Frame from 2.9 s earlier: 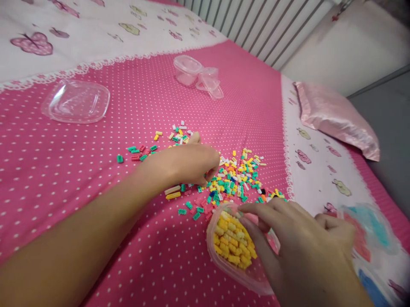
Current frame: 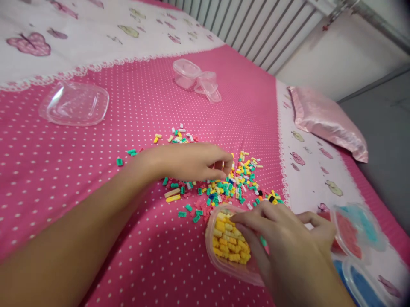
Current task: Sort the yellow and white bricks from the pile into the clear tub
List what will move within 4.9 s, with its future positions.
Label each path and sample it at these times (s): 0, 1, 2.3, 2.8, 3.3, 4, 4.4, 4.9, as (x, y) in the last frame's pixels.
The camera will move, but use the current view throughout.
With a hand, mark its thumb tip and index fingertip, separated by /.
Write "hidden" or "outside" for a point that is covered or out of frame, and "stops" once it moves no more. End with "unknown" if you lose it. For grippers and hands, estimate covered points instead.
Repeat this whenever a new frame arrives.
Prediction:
pale yellow brick: hidden hidden hidden (290, 197) (267, 191) (272, 204) (236, 220) hidden
left hand: (221, 179)/(220, 182) (228, 163)/(224, 164) (229, 213)/(225, 207) (238, 194)/(229, 194) (237, 197)/(225, 198) (232, 203)/(226, 205) stops
right hand: (248, 220)/(239, 225) (281, 187)/(279, 181) (227, 216)/(235, 217) (293, 199)/(284, 191) (271, 191)/(266, 187) (280, 209)/(274, 204) (246, 217)/(243, 222) (252, 215)/(242, 222)

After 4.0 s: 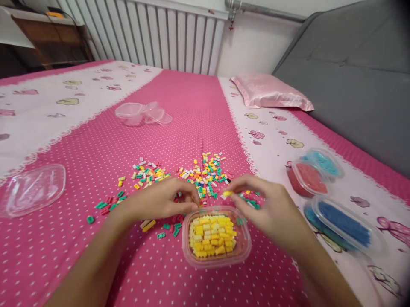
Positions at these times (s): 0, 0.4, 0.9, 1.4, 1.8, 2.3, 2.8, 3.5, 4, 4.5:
pale yellow brick: (227, 194) (213, 219) hidden hidden hidden hidden hidden hidden hidden hidden
right hand: (234, 195)/(227, 193) (220, 213)/(217, 218) (223, 209)/(216, 219) (257, 173)/(248, 168) (250, 176)/(244, 174) (246, 176)/(242, 176) (232, 191)/(222, 193) (227, 214)/(223, 223) (226, 215)/(224, 225) (226, 218)/(225, 229)

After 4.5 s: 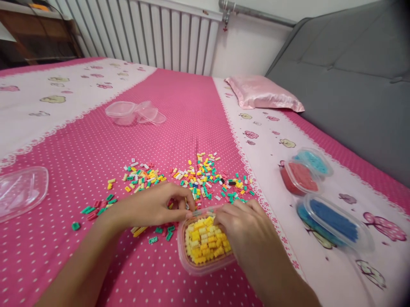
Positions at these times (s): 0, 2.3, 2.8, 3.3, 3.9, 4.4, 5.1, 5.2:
small yellow brick: hidden (229, 179) (229, 179) (234, 182) (226, 205) (227, 217) hidden hidden

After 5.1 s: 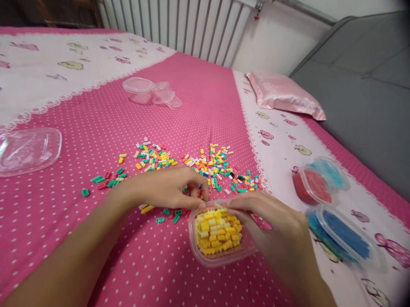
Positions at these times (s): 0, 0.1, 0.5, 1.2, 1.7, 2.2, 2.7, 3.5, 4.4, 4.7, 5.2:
pale yellow brick: hidden hidden hidden hidden (245, 176) (250, 183) (227, 218) (208, 228) hidden hidden hidden
small yellow brick: hidden hidden hidden hidden hidden hidden hidden hidden (249, 175) (253, 170) (212, 216)
left hand: (204, 208)/(204, 208) (206, 208)/(204, 208) (207, 209)/(205, 208) (210, 208)/(207, 208) (213, 206)/(209, 205) (212, 208)/(209, 208) (211, 208)/(208, 208) (212, 211)/(213, 210) (215, 206)/(206, 208) (215, 207)/(208, 207) (215, 211)/(209, 209)
right hand: (234, 206)/(230, 213) (231, 210)/(219, 217) (228, 213)/(216, 219) (265, 175)/(257, 170) (244, 177)/(242, 175) (249, 186)/(250, 182) (234, 220)/(228, 223) (218, 225)/(212, 227) (252, 178)/(245, 177) (253, 174)/(252, 173) (218, 219)/(216, 225)

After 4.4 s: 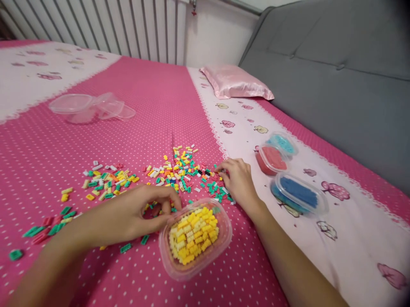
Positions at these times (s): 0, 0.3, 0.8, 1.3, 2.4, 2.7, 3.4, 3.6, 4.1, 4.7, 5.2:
small yellow brick: (217, 171) (213, 167) (183, 227) (187, 230) hidden hidden hidden hidden hidden hidden hidden
small yellow brick: hidden hidden hidden hidden (206, 177) (207, 178) (205, 187) (197, 214) (187, 239) hidden hidden
right hand: (219, 173)/(213, 174) (214, 171)/(214, 170) (190, 227)/(186, 235) (190, 224)/(192, 233) (213, 176)/(208, 175) (209, 178)/(204, 174) (207, 190)/(204, 187) (200, 213)/(189, 215) (194, 220)/(195, 243) (192, 227)/(194, 241) (193, 230)/(194, 245)

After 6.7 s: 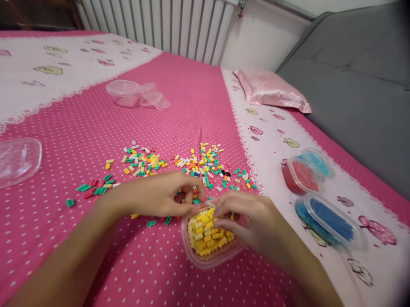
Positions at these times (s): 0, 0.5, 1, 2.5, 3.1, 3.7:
small pale brick: hidden hidden hidden (242, 175) (212, 219) hidden
right hand: (215, 222)/(217, 226) (221, 223)/(221, 230) (220, 224)/(222, 231) (244, 176)/(241, 174) (219, 216)/(210, 220) (228, 218)/(206, 214)

